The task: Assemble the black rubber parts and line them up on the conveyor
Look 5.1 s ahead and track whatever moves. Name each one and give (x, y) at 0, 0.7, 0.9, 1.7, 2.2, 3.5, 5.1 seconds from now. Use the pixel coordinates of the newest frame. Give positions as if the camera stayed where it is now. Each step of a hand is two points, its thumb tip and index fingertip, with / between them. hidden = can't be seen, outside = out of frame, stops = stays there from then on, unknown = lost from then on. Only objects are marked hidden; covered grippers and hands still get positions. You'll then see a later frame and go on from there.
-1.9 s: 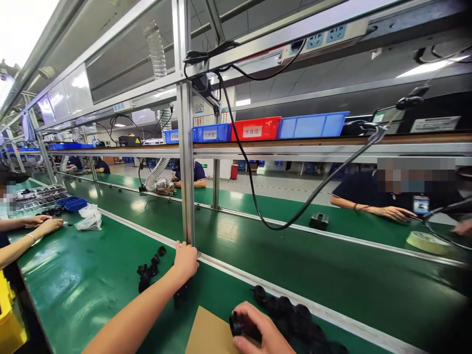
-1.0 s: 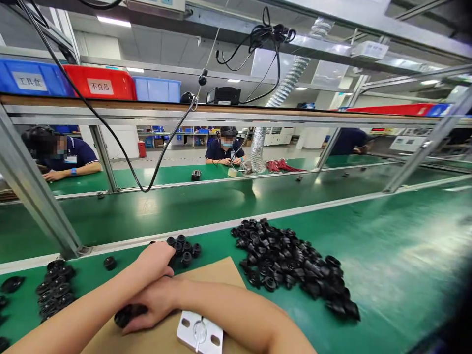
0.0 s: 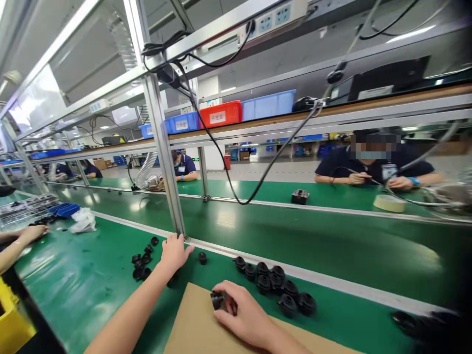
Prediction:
black flanged rubber cap: (218, 299) (217, 302) (216, 303) (217, 298) (223, 283) (227, 285) hidden
black cylindrical rubber part: (202, 258) (202, 258) (202, 258) (202, 258) (200, 260) (216, 283) hidden
left hand: (192, 247)/(186, 240) (163, 233)/(166, 238) (166, 238)/(167, 245) (161, 246)/(162, 256) (206, 266)/(201, 248) (221, 289)/(227, 275) unknown
right hand: (221, 318)/(214, 301) (220, 317)/(213, 304) (220, 318)/(212, 304) (221, 315)/(214, 299) (222, 291)/(220, 276) (228, 292)/(221, 278) unknown

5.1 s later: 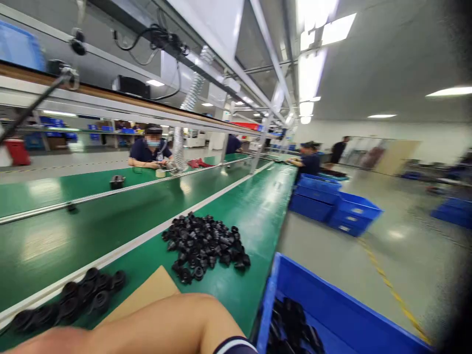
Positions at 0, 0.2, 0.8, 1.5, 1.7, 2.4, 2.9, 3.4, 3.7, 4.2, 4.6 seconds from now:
black flanged rubber cap: hidden hidden hidden hidden hidden hidden hidden hidden hidden (11, 349) outside

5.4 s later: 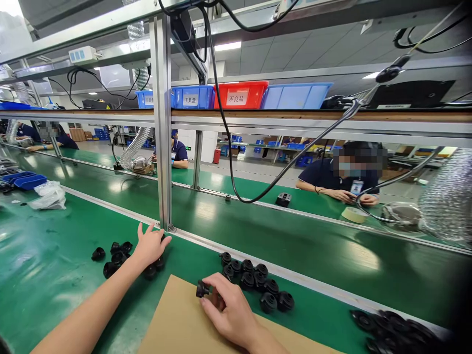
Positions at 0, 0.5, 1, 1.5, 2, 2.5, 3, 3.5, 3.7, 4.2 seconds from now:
black flanged rubber cap: (203, 289) (214, 272) (215, 273) (213, 277) (215, 282) (211, 280) (212, 282) (210, 282) (213, 279) hidden
black cylindrical rubber part: hidden (195, 271) (202, 274) (203, 276) (204, 280) (201, 279) (202, 280) (202, 279) (204, 277) hidden
left hand: (169, 237)/(167, 235) (197, 277)/(198, 269) (206, 284)/(208, 272) (206, 286)/(212, 271) (206, 290)/(213, 275) (206, 289)/(213, 274) (208, 291)/(214, 277) (204, 288)/(211, 262) (201, 282)/(210, 261) (157, 240)/(173, 230)
right hand: (207, 300)/(202, 288) (214, 281)/(214, 267) (218, 282)/(215, 269) (215, 287)/(210, 274) (213, 289)/(212, 279) (217, 289)/(212, 284) (214, 295)/(209, 279) (219, 290)/(210, 278) (213, 280)/(212, 274) (219, 278)/(218, 273)

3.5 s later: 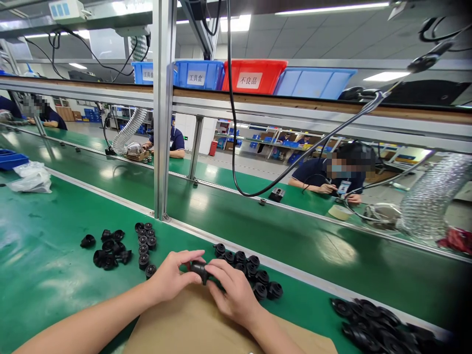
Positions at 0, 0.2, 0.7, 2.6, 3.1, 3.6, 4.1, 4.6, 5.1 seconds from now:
black flanged rubber cap: hidden hidden (214, 269) (202, 270) (212, 260) (210, 268) (210, 269) (209, 275) (209, 271)
black cylindrical rubber part: hidden hidden hidden (164, 236) (193, 265) (198, 267) stops
left hand: (198, 277)/(206, 252) (196, 272)/(206, 252) (151, 229)/(167, 220) (168, 241)/(167, 239) (197, 274)/(198, 262) (202, 278)/(207, 263) (202, 277)/(209, 261) (200, 282)/(209, 268) (200, 277)/(210, 268)
right hand: (213, 280)/(205, 268) (208, 270)/(206, 264) (213, 268)/(212, 263) (205, 271)/(198, 263) (213, 263)/(209, 251) (210, 271)/(208, 262) (209, 275)/(206, 266) (208, 269)/(207, 274) (208, 277)/(205, 267)

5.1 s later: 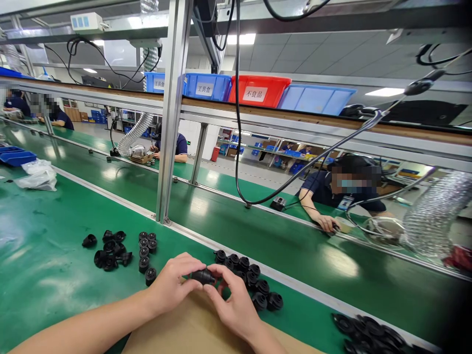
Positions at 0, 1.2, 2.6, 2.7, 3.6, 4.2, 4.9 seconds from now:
black cylindrical rubber part: (198, 276) (198, 273) (202, 273) (202, 271) (153, 238) (164, 225) hidden
black flanged rubber cap: hidden hidden hidden hidden (215, 273) (208, 276) (199, 281)
left hand: (200, 283)/(211, 275) (201, 284)/(208, 273) (198, 279)/(207, 271) (199, 276)/(205, 268) (147, 229)/(155, 224) (161, 230)/(167, 227) (168, 234)/(163, 238)
right hand: (208, 284)/(205, 273) (209, 280)/(204, 275) (209, 275)/(211, 281) (208, 276)/(209, 278) (214, 274)/(213, 261) (199, 281)/(195, 269) (196, 289)/(195, 275)

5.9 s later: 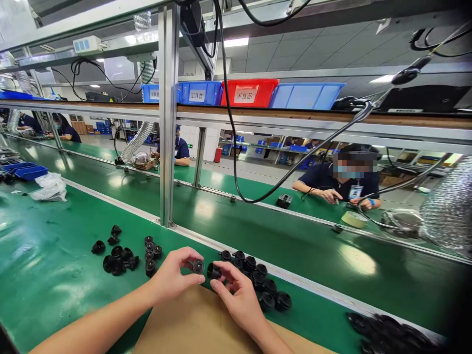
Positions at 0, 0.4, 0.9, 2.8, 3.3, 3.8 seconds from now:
black flanged rubber cap: (214, 271) (214, 274) (213, 275) hidden hidden (209, 279)
left hand: (200, 277)/(203, 264) (204, 282)/(213, 266) (205, 279)/(215, 266) unknown

